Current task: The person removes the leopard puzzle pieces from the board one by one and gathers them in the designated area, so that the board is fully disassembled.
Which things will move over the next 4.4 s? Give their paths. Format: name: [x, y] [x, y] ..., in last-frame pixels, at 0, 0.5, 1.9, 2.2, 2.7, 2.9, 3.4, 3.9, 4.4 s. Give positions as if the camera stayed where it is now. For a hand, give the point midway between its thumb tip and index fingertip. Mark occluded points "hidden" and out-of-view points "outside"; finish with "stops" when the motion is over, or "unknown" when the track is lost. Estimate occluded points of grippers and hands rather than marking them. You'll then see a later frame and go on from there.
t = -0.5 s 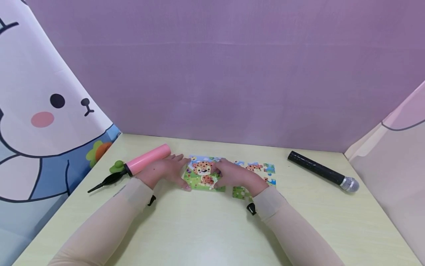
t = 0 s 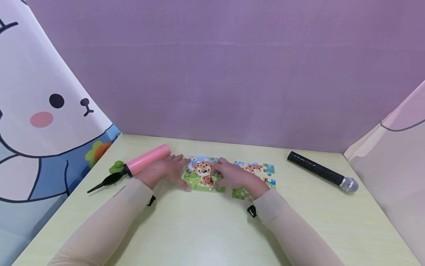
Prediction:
green corner puzzle piece: [219, 188] [219, 187] [232, 171] [244, 168] [262, 173] [268, 179] [271, 197] [272, 200] [272, 200]
right hand: [211, 183] [210, 182] [227, 171] [239, 168] [258, 174] [265, 183] [268, 196] [267, 193] [267, 190]

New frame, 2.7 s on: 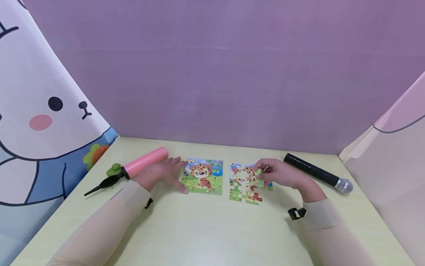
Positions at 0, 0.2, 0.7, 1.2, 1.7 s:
green corner puzzle piece: [259, 174] [265, 180] [268, 198] [269, 201] [269, 201]
right hand: [254, 176] [262, 184] [265, 197] [264, 194] [264, 191]

